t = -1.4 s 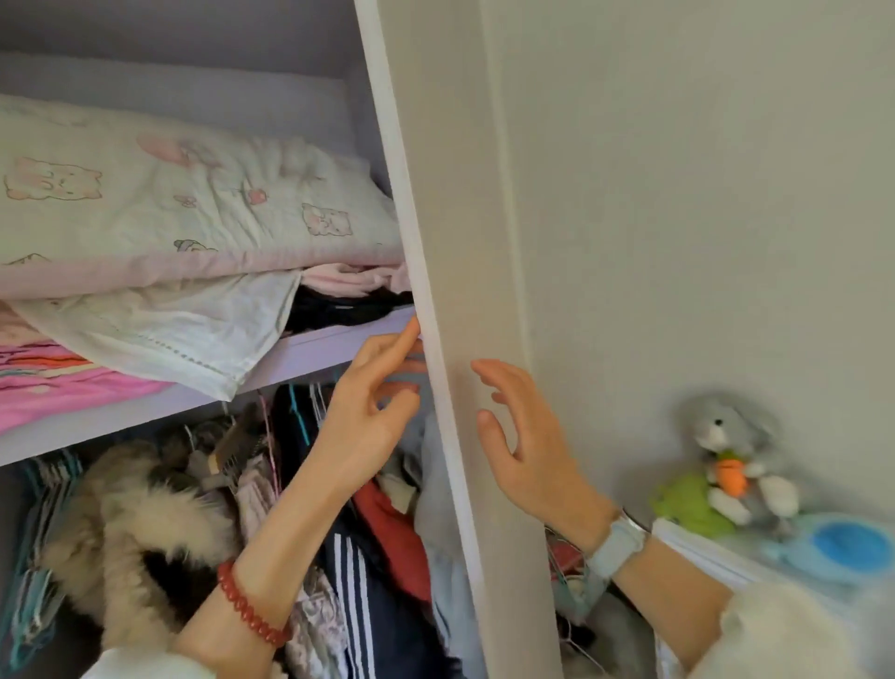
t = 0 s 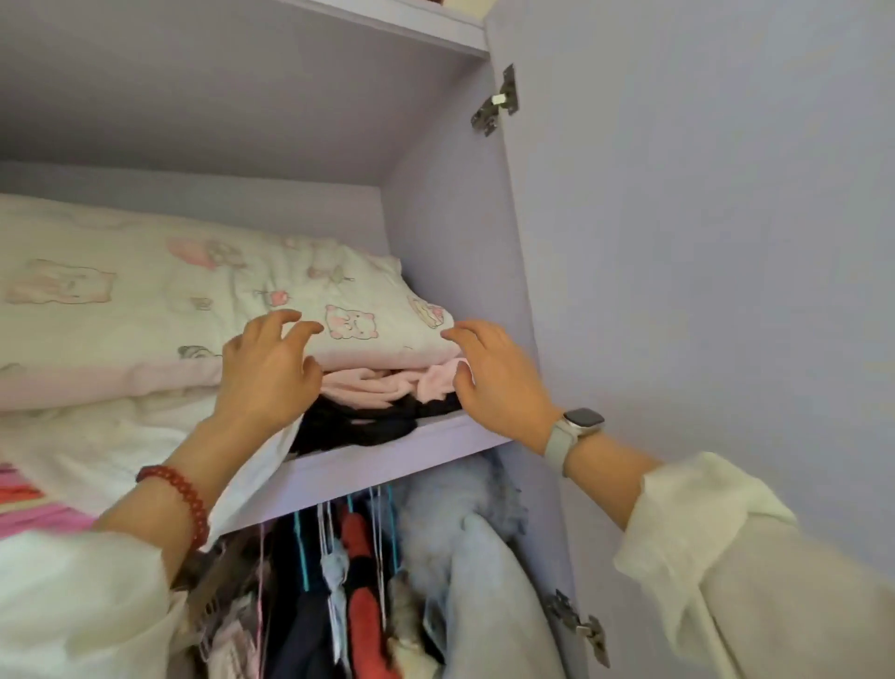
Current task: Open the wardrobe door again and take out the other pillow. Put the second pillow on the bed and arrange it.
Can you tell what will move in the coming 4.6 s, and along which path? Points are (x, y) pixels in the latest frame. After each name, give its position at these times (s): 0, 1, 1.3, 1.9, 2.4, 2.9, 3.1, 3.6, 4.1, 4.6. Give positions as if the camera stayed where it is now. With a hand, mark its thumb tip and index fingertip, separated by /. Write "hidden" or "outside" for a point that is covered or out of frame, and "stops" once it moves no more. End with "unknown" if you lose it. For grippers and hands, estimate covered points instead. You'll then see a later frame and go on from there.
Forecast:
pink and white cartoon-print pillow: (203, 301) (236, 260) (282, 287) outside hidden hidden hidden hidden hidden hidden
left hand: (307, 359)/(312, 321) (97, 199)/(130, 165) (53, 147)/(85, 89) (538, 635)/(568, 605) outside unknown
right hand: (465, 367)/(450, 333) (344, 220)/(315, 190) (423, 164)/(386, 122) outside/(840, 600) unknown

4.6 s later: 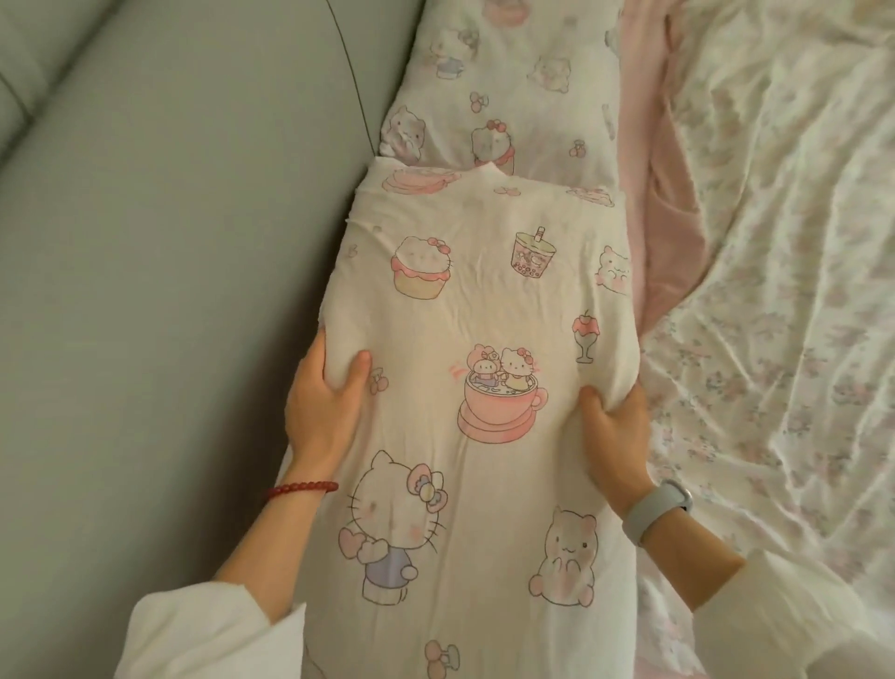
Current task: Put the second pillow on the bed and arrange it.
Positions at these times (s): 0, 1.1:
pink and white cartoon-print pillow: (478, 417) (454, 455)
left hand: (362, 350)/(329, 319) (331, 425)/(299, 405)
right hand: (588, 387)/(607, 359) (542, 445)/(591, 431)

